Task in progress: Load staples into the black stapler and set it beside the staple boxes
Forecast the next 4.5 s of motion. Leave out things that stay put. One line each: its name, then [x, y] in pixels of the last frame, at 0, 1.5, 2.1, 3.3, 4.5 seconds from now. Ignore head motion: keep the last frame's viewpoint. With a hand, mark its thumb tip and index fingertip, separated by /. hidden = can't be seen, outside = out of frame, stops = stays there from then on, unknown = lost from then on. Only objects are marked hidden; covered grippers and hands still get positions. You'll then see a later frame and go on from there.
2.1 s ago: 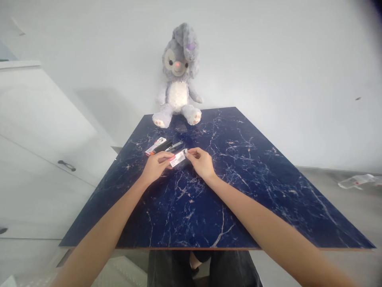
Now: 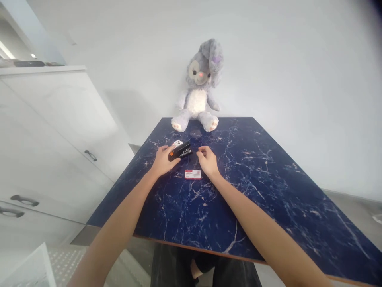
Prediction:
black stapler with orange button: [180, 151] [188, 155] [187, 150] [187, 153] [188, 148]
red and white staple box: [193, 175] [163, 151] hidden hidden [166, 153]
left hand: [178, 160]/[176, 147] [164, 150]/[163, 149] [185, 161]/[179, 146] [182, 149]/[182, 143] [196, 162]/[200, 154]
right hand: [198, 155]/[198, 151] [176, 180]/[175, 181] [209, 165]/[207, 163] [207, 166]/[204, 160] [206, 168]/[204, 163]

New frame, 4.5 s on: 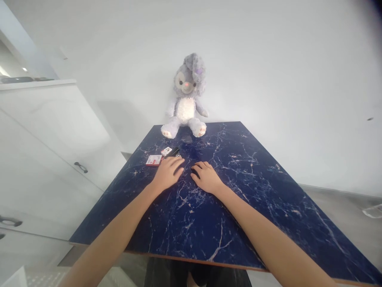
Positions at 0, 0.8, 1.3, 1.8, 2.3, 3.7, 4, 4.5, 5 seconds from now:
black stapler with orange button: [175, 154] [175, 154] [175, 163] [195, 182] [200, 183] [199, 179] [198, 180] [197, 184] [197, 184]
red and white staple box: [153, 160] hidden hidden hidden hidden [177, 172] [176, 172] [174, 172] [183, 172]
red and white staple box: [158, 160] hidden hidden [181, 172] [181, 175] [181, 173] [181, 172] hidden hidden
small white box with black picture: [167, 151] [167, 151] [178, 152] [193, 169] [195, 172] [196, 169] stops
left hand: [182, 168]/[186, 160] [168, 157]/[171, 154] [175, 156]/[175, 151] [188, 176]/[189, 166] [186, 181]/[189, 170] [183, 179]/[185, 165] [183, 179]/[185, 166] [177, 176]/[180, 166] [186, 175]/[188, 173]
right hand: [193, 173]/[192, 168] [201, 172]/[192, 168] [198, 171]/[193, 161] [203, 189]/[204, 183] [210, 189]/[213, 186] [208, 185]/[214, 185] [220, 185]/[221, 183] [217, 175]/[221, 180] [221, 166]/[221, 172]

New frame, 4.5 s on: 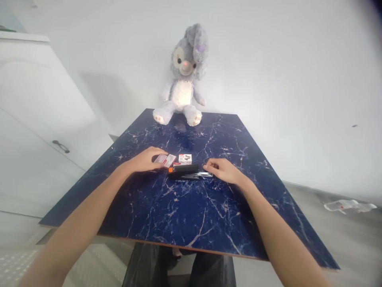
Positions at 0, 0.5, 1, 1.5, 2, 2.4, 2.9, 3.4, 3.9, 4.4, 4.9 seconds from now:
red and white staple box: [161, 159] [167, 163] [177, 169] [180, 171] [169, 161] [177, 167] [174, 165] [178, 162] [179, 167] [191, 197] [191, 197]
silver strip of staples: hidden hidden hidden hidden hidden hidden hidden hidden hidden [205, 159] [204, 172]
left hand: [164, 165]/[169, 154] [174, 164]/[177, 163] [180, 159]/[182, 154] [176, 167]/[181, 158] [170, 154]/[168, 152] [174, 159]/[176, 157] [177, 160]/[178, 157] [177, 161]/[177, 155] [179, 170]/[179, 162] [181, 175]/[181, 175] [174, 162]/[174, 165]
right hand: [205, 166]/[209, 172] [211, 158]/[210, 164] [193, 171]/[194, 154] [191, 171]/[190, 158] [197, 168]/[194, 157] [197, 168]/[193, 166] [200, 162]/[199, 163] [200, 159]/[199, 161] [196, 164]/[195, 162] [204, 164]/[203, 158] [204, 176]/[203, 173]

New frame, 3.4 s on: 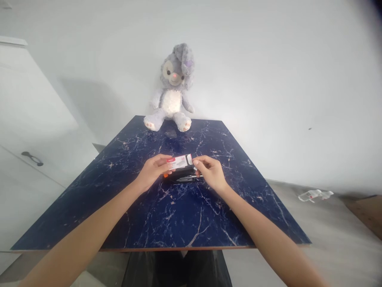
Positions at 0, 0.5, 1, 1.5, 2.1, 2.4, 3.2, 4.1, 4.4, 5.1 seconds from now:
red and white staple box: [179, 162] [181, 167] [193, 192] stops
red and white staple box: [166, 163] [166, 163] [166, 163] [166, 163] [166, 163] [166, 163] [166, 163] [163, 166] [168, 173] [178, 182]
red and white staple box: hidden hidden [155, 163] [155, 163] [155, 163] [155, 163] [155, 163] [156, 165] [160, 174] [161, 180]
silver strip of staples: hidden hidden [199, 162] [198, 174] [197, 174] hidden hidden hidden hidden hidden
left hand: [173, 165]/[172, 160] [176, 173]/[175, 166] [178, 178]/[178, 178] [170, 166]/[169, 170] [170, 166]/[169, 172] [172, 171]/[173, 170] [173, 185]/[179, 172] [157, 171]/[166, 157] [164, 180]/[172, 169] [159, 197]/[174, 173]
right hand: [194, 161]/[194, 164] [192, 166]/[190, 165] [198, 166]/[197, 161] [198, 177]/[197, 175] [198, 177]/[198, 175] [199, 180]/[198, 175] [200, 180]/[193, 159] [197, 180]/[192, 158] [197, 176]/[191, 162] [194, 177]/[192, 166]

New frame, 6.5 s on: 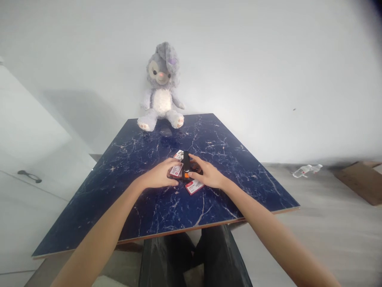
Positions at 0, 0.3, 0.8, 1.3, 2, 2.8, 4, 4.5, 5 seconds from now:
black stapler with orange button: [186, 164] [188, 165] [188, 165] [189, 165] [191, 165] [192, 164] hidden [246, 139] [242, 140]
red and white staple box: [194, 186] [192, 189] [204, 173] [188, 164] [184, 172] [184, 173] [233, 148] [235, 148] [231, 146]
red and white staple box: [178, 173] [179, 174] [183, 176] [184, 176] [185, 181] [186, 180] [236, 155] stops
red and white staple box: [175, 170] [179, 171] [182, 172] [183, 172] [184, 177] [185, 177] [235, 152] stops
small white box with black picture: [179, 155] [179, 155] [179, 155] [179, 155] [179, 155] [180, 160] [230, 141] [232, 141] [229, 141]
left hand: [179, 182]/[185, 165] [182, 181]/[185, 162] [185, 185]/[186, 158] [184, 184]/[176, 148] [178, 167]/[177, 149] [181, 185]/[174, 151] [233, 159]/[225, 132] [226, 146]/[221, 133] [185, 156]/[187, 150]
right hand: [191, 174]/[189, 154] [190, 181]/[192, 162] [204, 180]/[204, 171] [192, 173]/[186, 161] [190, 160]/[195, 167] [190, 161]/[193, 167] [243, 135]/[238, 138] [252, 134]/[247, 133] [230, 146]/[229, 144]

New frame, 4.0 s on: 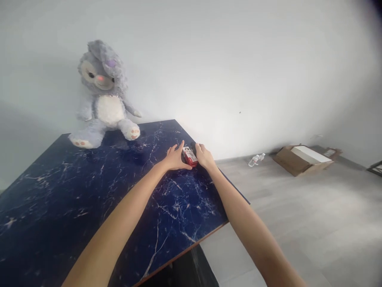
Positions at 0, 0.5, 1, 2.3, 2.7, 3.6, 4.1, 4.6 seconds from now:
black stapler with orange button: hidden [195, 151] [183, 157] [183, 157] [183, 157] [190, 151] [189, 153] [97, 183]
red and white staple box: [190, 158] [191, 158] [188, 157] [190, 159] [190, 159] [188, 159] [188, 160] [107, 183]
red and white staple box: [193, 165] [193, 165] [193, 165] [193, 165] [193, 165] [191, 166] [191, 166] [109, 190]
red and white staple box: [192, 163] [192, 162] [192, 162] [192, 162] [192, 162] [191, 163] [190, 163] [110, 186]
small white box with black picture: [187, 151] [187, 151] [184, 152] [183, 153] [183, 153] [185, 153] [184, 152] [114, 167]
left hand: [192, 170]/[183, 141] [182, 158]/[176, 143] [130, 182]/[136, 171] [114, 189]/[116, 178] [117, 189]/[116, 174] [117, 190]/[111, 173] [113, 187]/[106, 171] [59, 188]/[70, 183]
right hand: [197, 143]/[195, 146] [205, 142]/[202, 141] [186, 157]/[185, 155] [145, 173]/[145, 169] [140, 177]/[142, 162] [187, 157]/[189, 150] [195, 151]/[193, 156] [118, 169]/[128, 170]

